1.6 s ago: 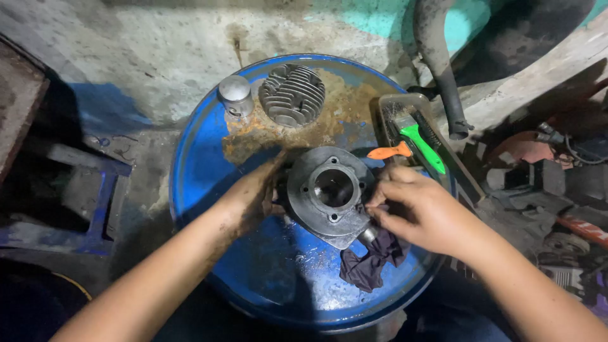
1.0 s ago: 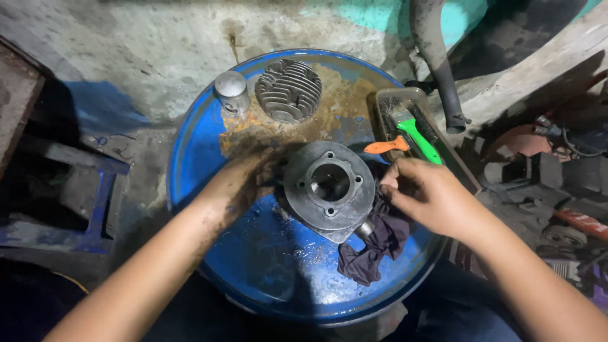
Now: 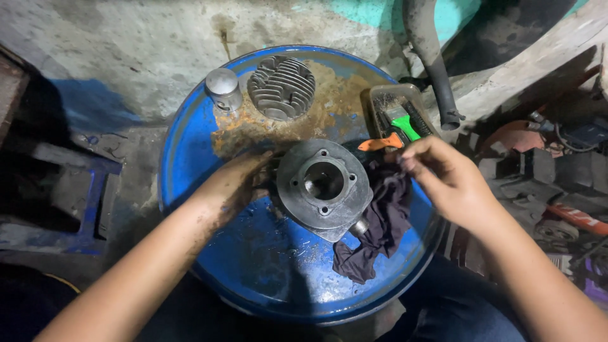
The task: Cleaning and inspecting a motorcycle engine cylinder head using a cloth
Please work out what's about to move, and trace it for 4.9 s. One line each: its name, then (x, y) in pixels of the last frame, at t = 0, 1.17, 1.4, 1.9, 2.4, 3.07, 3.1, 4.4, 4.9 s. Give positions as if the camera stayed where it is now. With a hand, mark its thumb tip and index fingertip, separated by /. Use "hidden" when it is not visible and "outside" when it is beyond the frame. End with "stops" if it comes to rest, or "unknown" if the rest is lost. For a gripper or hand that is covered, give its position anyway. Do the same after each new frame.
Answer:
grey metal engine cylinder block: (323, 188) (321, 192) (321, 199) (319, 193) (313, 201) (327, 188) stops
dark purple cloth: (378, 220) (351, 251) (351, 254) (357, 254) (354, 253) (375, 214) (375, 214) (376, 223) (370, 233)
left hand: (279, 149)/(284, 145) (286, 195)/(288, 166) (285, 197)/(286, 167) (288, 196)/(289, 159) (281, 199)/(289, 154) (285, 190)/(291, 152) (284, 188)/(290, 151) (282, 189)/(292, 154) (281, 182)/(292, 152)
right hand: (407, 165)/(400, 157) (294, 155)/(293, 146) (292, 174)/(289, 167) (309, 151)/(311, 143) (292, 180)/(295, 174) (381, 120)/(380, 115) (380, 122)/(378, 117) (360, 141)/(359, 137) (352, 162)/(349, 154)

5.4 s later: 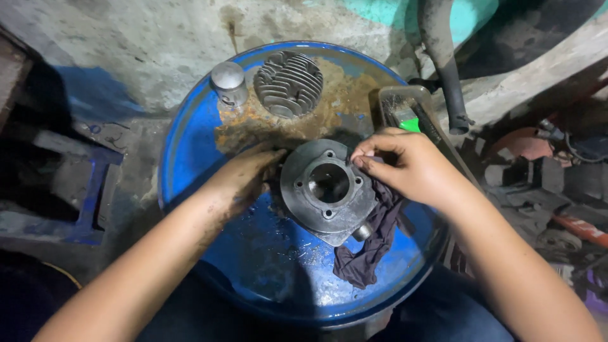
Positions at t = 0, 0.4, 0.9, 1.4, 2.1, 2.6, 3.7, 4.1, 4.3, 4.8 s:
dark purple cloth: (372, 237) (373, 240) (370, 247) (369, 250) stops
left hand: (292, 180)/(300, 150) (289, 179)/(297, 146) (296, 159)/(300, 145) (297, 146)/(302, 139) (294, 152)/(299, 137) (295, 143)/(299, 139) (295, 137)/(295, 134) (295, 133)/(296, 135) (292, 136)/(294, 137) (292, 143)/(294, 141)
right hand: (357, 165)/(354, 158) (385, 189)/(383, 184) (376, 196)/(377, 189) (373, 207)/(372, 201) (377, 204)/(376, 198) (374, 219)/(371, 212) (378, 209)/(377, 201) (378, 210)/(377, 204) (379, 204)/(378, 196) (377, 209)/(376, 201)

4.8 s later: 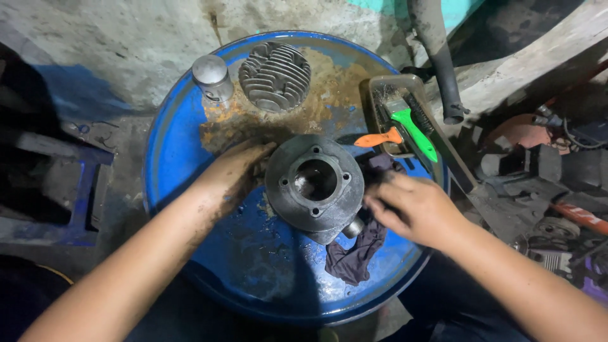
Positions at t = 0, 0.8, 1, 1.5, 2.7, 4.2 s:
right hand: (369, 205)/(368, 197) (369, 216)/(375, 215) (370, 209)/(377, 207) (380, 217)/(381, 207) (379, 207)/(371, 198) (375, 202)/(369, 193)

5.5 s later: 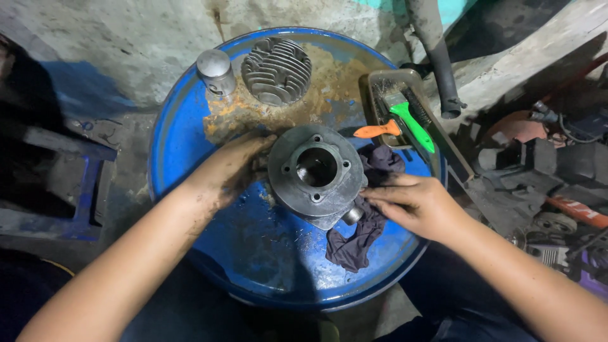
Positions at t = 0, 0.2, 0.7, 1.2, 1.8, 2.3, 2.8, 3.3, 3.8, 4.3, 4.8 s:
left hand: (283, 129)/(285, 126) (287, 129)/(290, 126) (288, 125)/(290, 125) (283, 130)/(286, 126) (287, 129)/(292, 126) (282, 135)/(286, 134) (282, 134)/(288, 131) (276, 139)/(280, 138) (280, 136)/(286, 131) (277, 135)/(283, 128) (284, 129)/(292, 125)
right hand: (377, 204)/(366, 195) (378, 193)/(369, 185) (381, 203)/(365, 196) (386, 191)/(367, 185) (392, 194)/(371, 190) (388, 199)/(370, 195) (383, 199)/(373, 191) (384, 206)/(370, 200) (383, 200)/(371, 194) (382, 204)/(367, 202) (386, 200)/(372, 191)

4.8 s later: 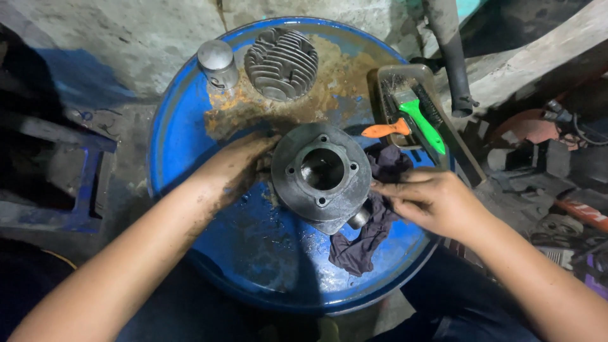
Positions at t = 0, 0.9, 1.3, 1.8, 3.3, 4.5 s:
left hand: (289, 127)/(297, 122) (286, 134)/(288, 131) (285, 131)/(291, 128) (295, 141)/(292, 135) (285, 133)/(286, 131) (284, 134)/(286, 132)
right hand: (394, 203)/(380, 194) (396, 205)/(373, 201) (399, 202)/(378, 193) (394, 215)/(370, 210) (395, 209)/(375, 206) (397, 202)/(378, 195)

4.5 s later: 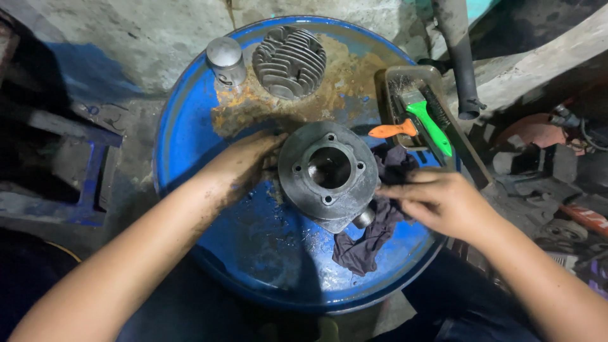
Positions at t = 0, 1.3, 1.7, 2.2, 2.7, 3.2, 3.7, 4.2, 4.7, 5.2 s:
dark purple cloth: (377, 224) (373, 235) (374, 233) (377, 224) (373, 232) (376, 225) (372, 236) (382, 218) (376, 218) (336, 229)
left hand: (291, 133)/(292, 132) (267, 119)/(269, 107) (269, 118)/(270, 106) (271, 122)/(270, 101) (271, 121)/(275, 108) (273, 116)/(275, 103) (274, 117)/(279, 106) (274, 118)/(280, 106) (277, 115)/(286, 109) (294, 129)/(312, 127)
right hand: (402, 203)/(384, 196) (396, 218)/(374, 206) (396, 216)/(375, 202) (399, 207)/(381, 188) (395, 218)/(376, 201) (402, 202)/(386, 192) (399, 219)/(381, 211) (424, 185)/(413, 176) (406, 196)/(402, 191) (319, 252)/(300, 224)

